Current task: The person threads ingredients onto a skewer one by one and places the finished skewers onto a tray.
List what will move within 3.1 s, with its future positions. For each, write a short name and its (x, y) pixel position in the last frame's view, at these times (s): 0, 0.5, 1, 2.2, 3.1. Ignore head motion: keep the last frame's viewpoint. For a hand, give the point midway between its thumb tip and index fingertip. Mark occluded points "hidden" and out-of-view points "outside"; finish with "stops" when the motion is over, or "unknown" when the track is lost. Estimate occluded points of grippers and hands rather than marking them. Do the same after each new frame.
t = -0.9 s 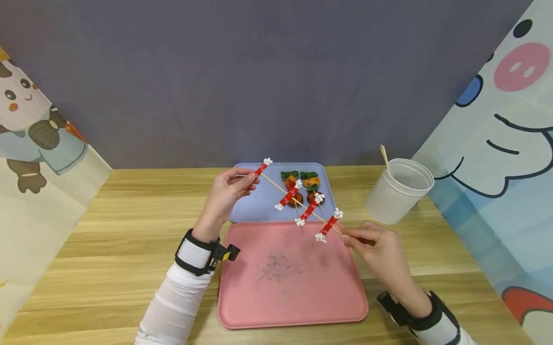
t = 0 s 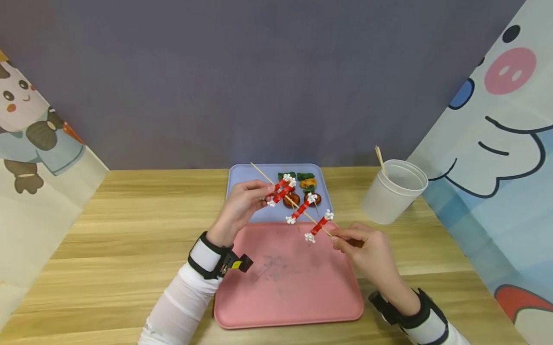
wooden skewer with red-and-white rolls: (302, 210) (299, 209) (297, 211) (284, 197) (267, 196)
red-and-white roll: (279, 187) (276, 187) (275, 187) (270, 167) (261, 174)
left hand: (274, 189) (273, 188) (276, 191) (221, 183) (193, 198)
right hand: (335, 241) (333, 242) (330, 243) (295, 230) (272, 220)

